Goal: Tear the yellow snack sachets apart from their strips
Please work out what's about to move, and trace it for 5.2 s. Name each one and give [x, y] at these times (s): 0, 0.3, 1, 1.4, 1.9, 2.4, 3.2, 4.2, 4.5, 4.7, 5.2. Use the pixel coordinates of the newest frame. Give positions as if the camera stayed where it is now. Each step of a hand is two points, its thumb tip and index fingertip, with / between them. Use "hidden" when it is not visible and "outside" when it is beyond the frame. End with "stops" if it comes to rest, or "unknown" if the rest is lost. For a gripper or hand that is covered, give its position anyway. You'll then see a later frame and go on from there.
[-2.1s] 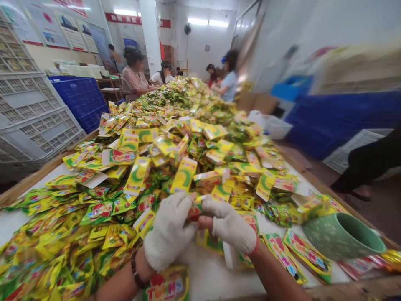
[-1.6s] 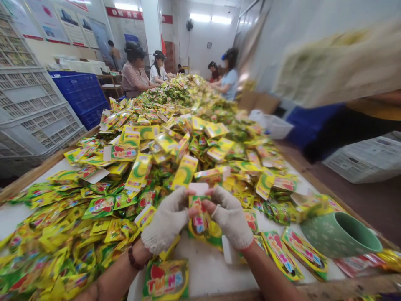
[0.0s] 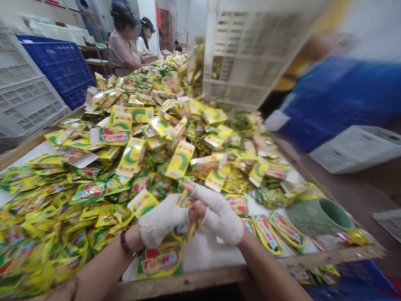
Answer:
yellow-green watermelon snack box: [187, 212] [242, 224] [268, 235] stops
yellow-green watermelon snack box: [236, 205] [236, 205] [236, 205] [236, 205] [236, 206] [237, 206] [193, 199] [190, 196] [188, 197] [190, 194] [187, 193]
small bunch of yellow snack sachets: hidden hidden [248, 173] [265, 173] [204, 184] [260, 207] [215, 190] [201, 180] [200, 187] [206, 185] [200, 187]
left hand: [205, 214]/[197, 215] [208, 209]/[206, 207] [204, 191]/[201, 193] [202, 188]/[197, 184] [201, 192]/[191, 187] [224, 217]/[228, 219] [189, 205]/[193, 188] [185, 205]/[188, 189] [182, 201]/[189, 183] [183, 202]/[188, 181] [179, 200]/[186, 179]
right hand: [191, 204]/[179, 187] [247, 205]/[234, 198] [246, 181]/[241, 173] [257, 182]/[254, 178] [208, 188]/[209, 179] [251, 201]/[247, 199] [220, 180]/[219, 184] [202, 184]/[199, 176] [203, 191]/[209, 199] [207, 187]/[211, 197] [202, 190]/[199, 194]

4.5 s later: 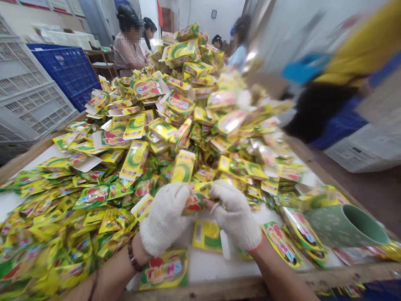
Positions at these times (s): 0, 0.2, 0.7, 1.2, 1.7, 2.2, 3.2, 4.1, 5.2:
yellow-green watermelon snack box: [193, 203] [196, 200] [192, 198] [193, 197] [194, 204] [195, 202] [199, 209] [201, 219] hidden
left hand: [187, 206]/[194, 187] [188, 207]/[194, 185] [184, 205]/[191, 183] [188, 204]/[191, 183] [203, 207]/[204, 197] [203, 199]/[203, 195] [208, 215]/[203, 188] [214, 233]/[204, 226] [205, 233]/[204, 230]
right hand: [209, 197]/[216, 206] [214, 193]/[219, 204] [208, 196]/[205, 200] [206, 200]/[201, 196] [205, 196]/[200, 194] [212, 190]/[208, 188] [208, 196]/[212, 189] [206, 201]/[193, 193] [247, 220]/[241, 210]

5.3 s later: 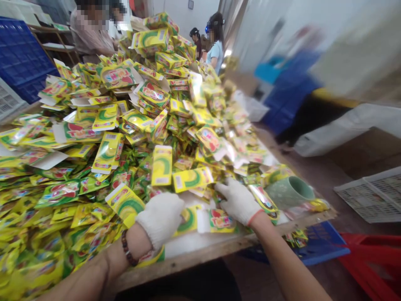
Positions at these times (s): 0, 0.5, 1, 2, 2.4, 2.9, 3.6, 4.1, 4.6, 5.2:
yellow-green watermelon snack box: [162, 166] [162, 166] [162, 166] [162, 166] [162, 166] [160, 162] [177, 183] [170, 181] [173, 181] [176, 182]
small bunch of yellow snack sachets: hidden [224, 184] [199, 181] [182, 172] [184, 177] [186, 171] [185, 169] [189, 176] [185, 174] hidden
left hand: [182, 213]/[180, 213] [208, 198]/[207, 202] [187, 176]/[182, 176] [178, 176]/[171, 184] [184, 181]/[174, 187] [166, 169]/[153, 159] [173, 186]/[164, 158] [163, 187]/[167, 170] [166, 189]/[170, 172] [176, 188]/[175, 170]
right hand: [220, 202]/[214, 189] [230, 181]/[227, 185] [209, 170]/[208, 174] [194, 163]/[195, 169] [185, 171]/[184, 170] [190, 166]/[189, 159] [192, 165]/[189, 158] [190, 171]/[192, 164] [185, 173]/[184, 171] [179, 184]/[180, 188]

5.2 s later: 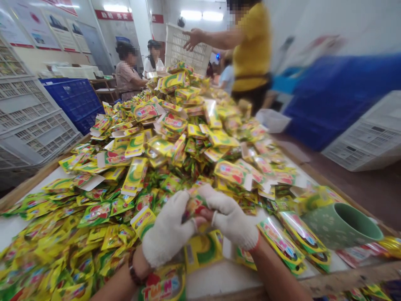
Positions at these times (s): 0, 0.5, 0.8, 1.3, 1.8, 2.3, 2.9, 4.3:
yellow-green watermelon snack box: [196, 207] [197, 218] [199, 220] [201, 228] [200, 228] [202, 234] [281, 245] [279, 245]
left hand: [196, 213]/[194, 194] [201, 209]/[198, 199] [209, 229]/[212, 217] [209, 245]/[206, 246] [207, 241]/[208, 244] [216, 236]/[210, 252] [233, 237]/[234, 245] [198, 201]/[194, 196]
right hand: [199, 210]/[201, 214] [205, 201]/[206, 201] [207, 204]/[209, 188] [211, 208]/[192, 202] [205, 213]/[191, 200] [200, 215]/[189, 200] [264, 209]/[257, 208] [252, 215]/[247, 207]

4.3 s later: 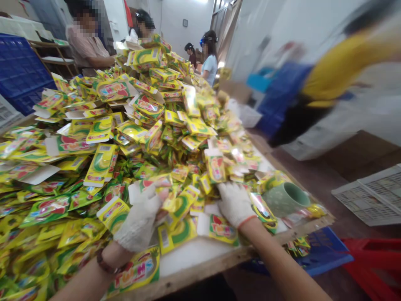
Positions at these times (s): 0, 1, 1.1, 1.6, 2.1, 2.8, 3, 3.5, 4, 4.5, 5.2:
yellow-green watermelon snack box: [182, 206] [174, 214] [174, 214] [179, 221] [168, 228] [169, 195] [170, 198] [170, 196] [170, 191] [169, 197] [176, 203]
small bunch of yellow snack sachets: [213, 191] [171, 186] [172, 187] [192, 169] [191, 192] [187, 180] [186, 182] [183, 182] hidden hidden hidden
left hand: [173, 188]/[169, 184] [166, 186]/[166, 181] [169, 186]/[168, 182] [188, 199]/[178, 183] [178, 204]/[180, 187] [161, 204]/[164, 177] [159, 206]/[167, 184] [160, 206]/[169, 184] [159, 203]/[166, 180] [167, 201]/[169, 183] [176, 203]/[174, 187]
right hand: [223, 198]/[220, 191] [177, 184]/[184, 189] [177, 184]/[183, 189] [191, 170]/[190, 165] [189, 191]/[187, 189] [190, 178]/[191, 172] [192, 179]/[190, 176] [189, 182]/[189, 179] [185, 187]/[180, 183] [175, 197]/[171, 184] [183, 188]/[185, 194]

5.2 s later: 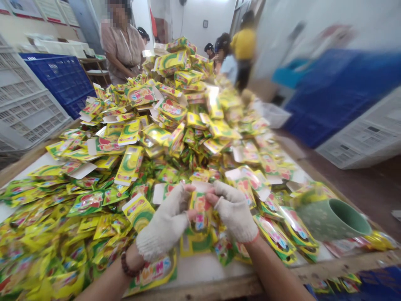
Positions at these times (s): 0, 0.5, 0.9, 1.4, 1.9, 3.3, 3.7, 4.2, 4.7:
yellow-green watermelon snack box: [200, 210] [197, 211] [196, 215] [195, 215] [195, 217] [200, 262] [301, 219] hidden hidden
yellow-green watermelon snack box: hidden hidden hidden hidden hidden [221, 203] [221, 203] [235, 221] [232, 230]
left hand: [199, 209]/[197, 192] [197, 204]/[190, 183] [193, 208]/[191, 185] [196, 212]/[195, 189] [195, 212]/[200, 194] [185, 248]/[183, 229] [252, 251]/[254, 247] [244, 224]/[242, 215] [246, 237]/[241, 216]
right hand: [207, 194]/[208, 201] [205, 197]/[208, 196] [202, 201]/[196, 200] [203, 200]/[200, 202] [203, 200]/[200, 205] [195, 269]/[202, 224] [287, 203]/[292, 195] [269, 201]/[275, 183] [279, 221]/[275, 197]

